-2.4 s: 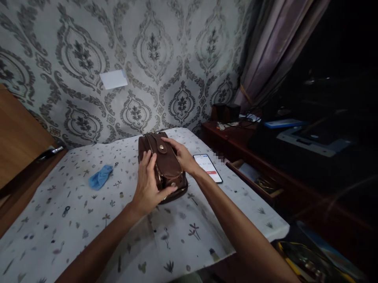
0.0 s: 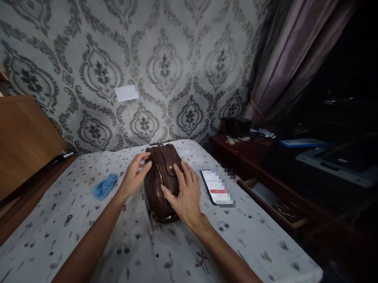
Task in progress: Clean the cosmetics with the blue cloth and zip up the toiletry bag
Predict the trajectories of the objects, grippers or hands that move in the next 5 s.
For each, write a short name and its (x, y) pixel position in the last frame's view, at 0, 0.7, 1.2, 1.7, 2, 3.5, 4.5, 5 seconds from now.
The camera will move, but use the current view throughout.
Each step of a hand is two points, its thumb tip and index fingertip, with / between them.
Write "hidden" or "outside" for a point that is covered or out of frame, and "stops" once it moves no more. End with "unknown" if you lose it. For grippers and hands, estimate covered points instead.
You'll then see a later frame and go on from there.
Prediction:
left hand: (150, 160)/(151, 153) (154, 143)/(152, 145) (153, 139)/(151, 140) (161, 139)/(159, 140) (168, 142)/(165, 142) unknown

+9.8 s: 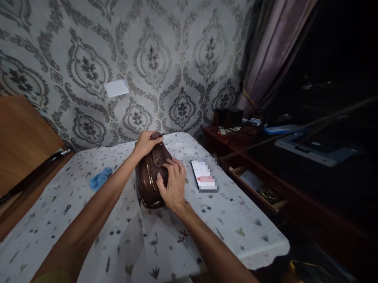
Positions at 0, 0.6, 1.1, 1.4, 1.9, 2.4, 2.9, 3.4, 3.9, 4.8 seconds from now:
left hand: (163, 139)/(156, 143) (145, 144)/(138, 148) (147, 148)/(144, 152) (161, 148)/(160, 147) (165, 145)/(159, 151) (165, 156)/(166, 156) (165, 156)/(166, 156) (167, 153)/(167, 153) (156, 153)/(155, 144) (153, 161)/(156, 155)
right hand: (161, 173)/(161, 166) (154, 178)/(161, 165) (157, 177)/(163, 164) (169, 177)/(178, 166) (164, 177)/(175, 165) (174, 172)/(174, 166) (166, 177)/(172, 164) (161, 177)/(172, 165) (160, 181)/(169, 166) (162, 180)/(167, 166)

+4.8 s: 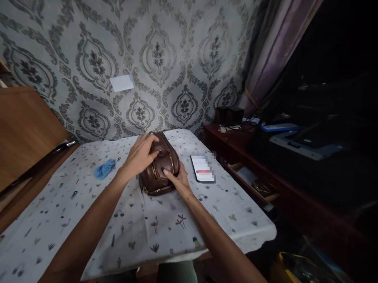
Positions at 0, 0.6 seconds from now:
left hand: (157, 151)/(159, 146) (170, 151)/(170, 151)

